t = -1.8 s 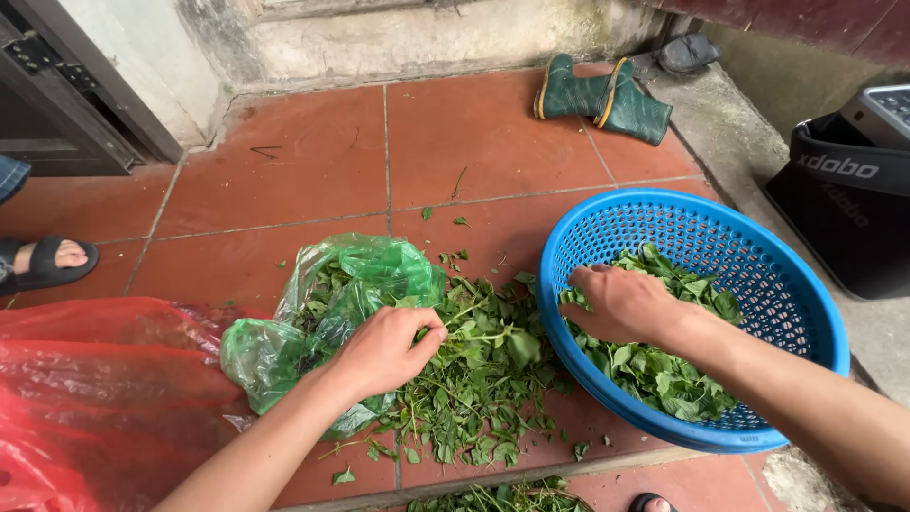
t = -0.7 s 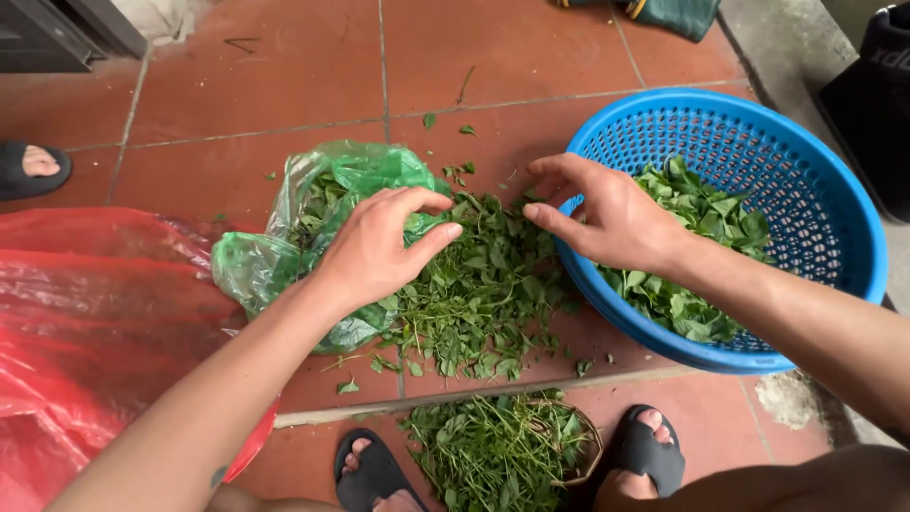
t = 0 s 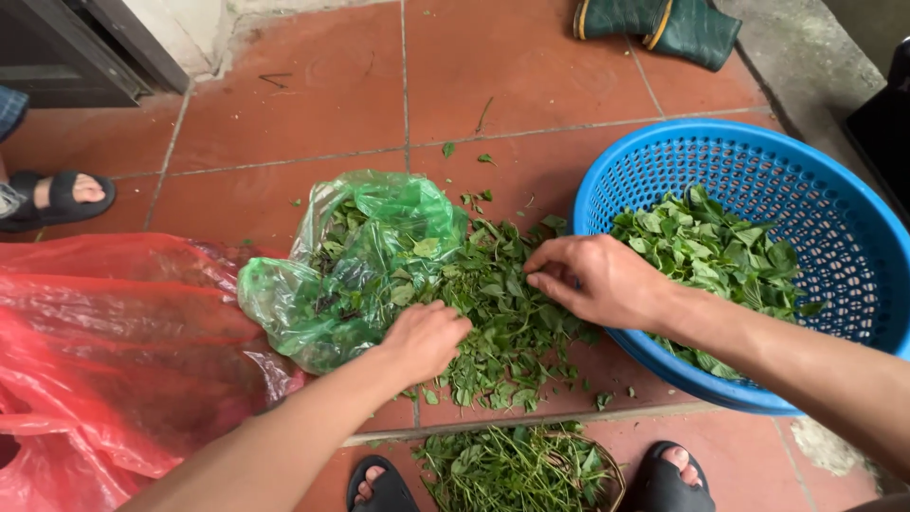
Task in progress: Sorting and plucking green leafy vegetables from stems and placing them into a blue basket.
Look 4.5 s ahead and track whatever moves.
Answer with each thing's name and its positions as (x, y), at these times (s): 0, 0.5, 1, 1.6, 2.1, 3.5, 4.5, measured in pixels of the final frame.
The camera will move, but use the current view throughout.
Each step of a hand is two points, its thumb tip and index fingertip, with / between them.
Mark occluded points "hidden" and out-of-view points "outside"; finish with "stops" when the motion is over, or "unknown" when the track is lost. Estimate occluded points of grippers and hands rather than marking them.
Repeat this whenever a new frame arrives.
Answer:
long leafy sprig: hidden (490, 242) (520, 210) (512, 179) (507, 155) hidden (513, 219)
left hand: (453, 344)/(458, 330) (448, 259)/(449, 247) (466, 238)/(471, 247) (480, 263)/(475, 243) (475, 250)/(464, 258) (604, 151)/(592, 111) (455, 285)/(458, 271)
right hand: (539, 282)/(532, 275) (547, 267)/(539, 250) (542, 252)/(529, 233) (522, 246)/(521, 260) (516, 247)/(515, 254) (513, 330)/(524, 297) (567, 219)/(550, 176)

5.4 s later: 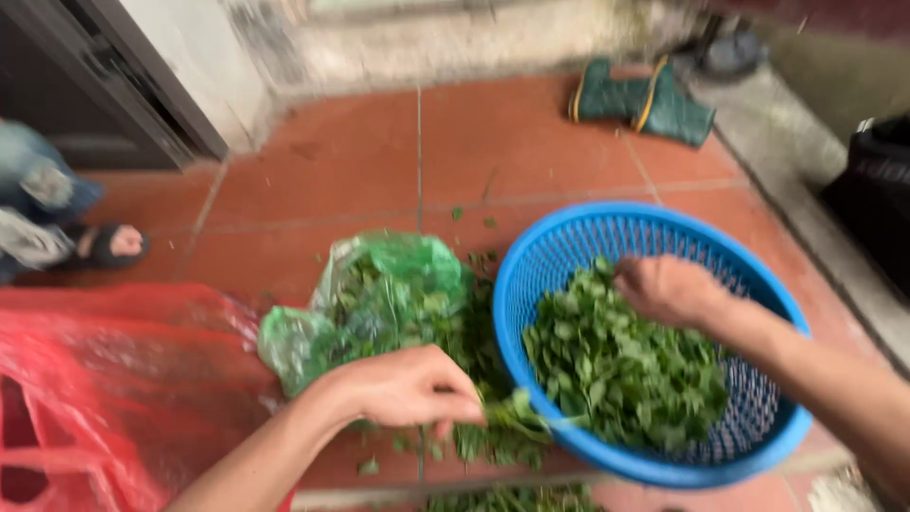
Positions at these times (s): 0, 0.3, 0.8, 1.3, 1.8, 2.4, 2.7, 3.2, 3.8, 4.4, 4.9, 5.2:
blue plastic basket: (651, 341) (651, 341) (681, 333) (709, 323) stops
small pale leafy shoot: hidden hidden hidden hidden hidden hidden hidden hidden (522, 273) (533, 323) hidden hidden
left hand: (467, 418)/(469, 431) outside/(477, 510) (439, 345)/(431, 340) (528, 367)/(512, 350) (522, 301)/(521, 301) (508, 353)/(505, 338) (502, 296)/(498, 288) (520, 272)/(509, 270) (506, 272)/(507, 272) (522, 321)/(522, 314) (449, 416)/(450, 393) (446, 352)/(444, 327)
right hand: (622, 279)/(626, 279) (605, 316)/(602, 278) (533, 415)/(535, 394) (527, 352)/(535, 348) (574, 284)/(575, 297) (548, 337)/(548, 342) (560, 310)/(563, 307) (585, 285)/(576, 276) (577, 289)/(574, 285) (552, 318)/(541, 317) (579, 333)/(583, 289) (621, 399)/(578, 339)

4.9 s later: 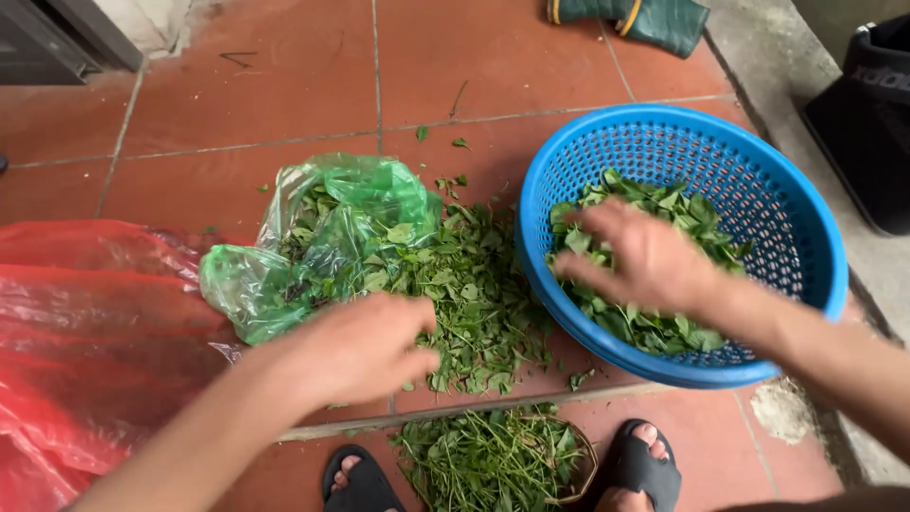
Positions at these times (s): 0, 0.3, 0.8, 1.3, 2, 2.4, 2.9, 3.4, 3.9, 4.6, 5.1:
blue plastic basket: (682, 243) (704, 251) (677, 237) stops
thin green stem: hidden hidden hidden hidden hidden hidden (470, 280) (460, 262) (446, 283) (439, 327) hidden
left hand: (420, 361)/(420, 335) (416, 291)/(412, 260) (424, 464)/(446, 447) (439, 359)/(441, 333) (406, 324)/(401, 306) (392, 310)/(389, 294) (392, 302)/(392, 283) (413, 296)/(412, 264) (428, 309)/(426, 278) (416, 324)/(431, 331) (421, 352)/(421, 315)
right hand: (560, 265)/(565, 217) (599, 332)/(557, 272) (549, 335)/(534, 301) (525, 309)/(527, 311) (520, 305)/(514, 289) (485, 315)/(483, 290) (498, 282)/(498, 276) (494, 277)/(493, 287) (477, 298)/(482, 298) (502, 311)/(495, 297) (507, 311)/(515, 288)

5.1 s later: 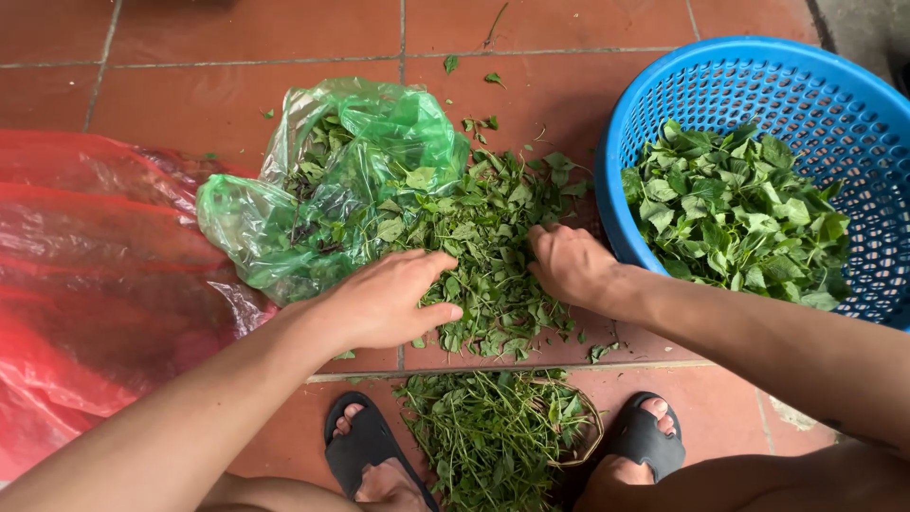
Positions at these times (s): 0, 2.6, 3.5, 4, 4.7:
broad-leafed sprig: hidden hidden (506, 183) (484, 175) (568, 193)
left hand: (448, 306)/(447, 264) outside (351, 155)/(359, 172) (414, 196)/(417, 174) (445, 244)/(456, 229)
right hand: (529, 264)/(538, 240) (540, 191)/(540, 194) (531, 175)/(516, 153) (506, 159)/(501, 163) (597, 197)/(583, 186)

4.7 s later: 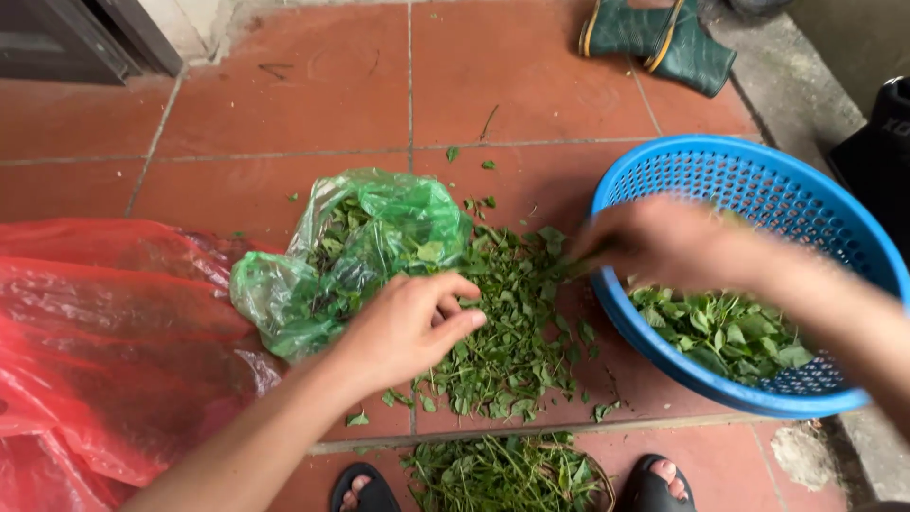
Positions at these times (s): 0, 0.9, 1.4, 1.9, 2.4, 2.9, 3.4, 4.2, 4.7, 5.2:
slender stem with a few leaves: hidden (487, 257) (470, 267) (537, 241) (508, 291) (474, 265) (487, 258) hidden hidden hidden
left hand: (471, 310)/(479, 297) (424, 287)/(427, 276) (430, 290)/(437, 277) (485, 281)/(483, 289) (479, 251)/(489, 265) (447, 233)/(469, 253) (475, 236)/(498, 248) (467, 422)/(457, 370) (456, 397)/(448, 342) (448, 393)/(440, 346)
right hand: (596, 270)/(583, 261) (510, 258)/(510, 255) (486, 274)/(485, 267) (588, 255)/(577, 257) (546, 315)/(540, 319) (646, 264)/(633, 246) (527, 304)/(516, 301) (554, 276)/(552, 275) (558, 279)/(549, 276) (647, 258)/(634, 228)

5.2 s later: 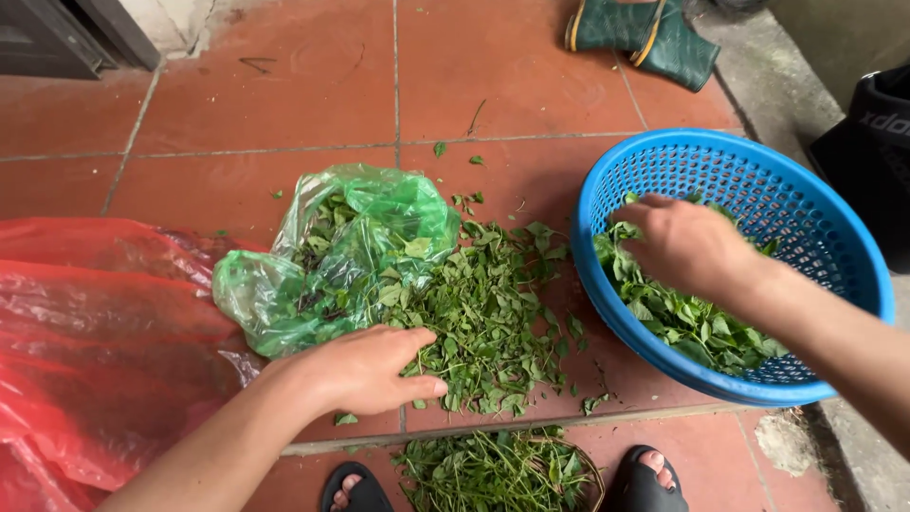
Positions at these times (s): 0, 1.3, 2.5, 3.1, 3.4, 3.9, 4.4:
left hand: (428, 387)/(420, 340) (446, 382)/(429, 349) (424, 374)/(418, 333) (399, 369)/(390, 330) (405, 372)/(396, 332) (412, 376)/(402, 337) (431, 364)/(425, 330)
right hand: (624, 245)/(611, 216) (505, 221)/(511, 208) (702, 234)/(698, 211) (710, 275)/(694, 280) (693, 285)/(705, 279) (725, 275)/(755, 290) (674, 265)/(701, 280)

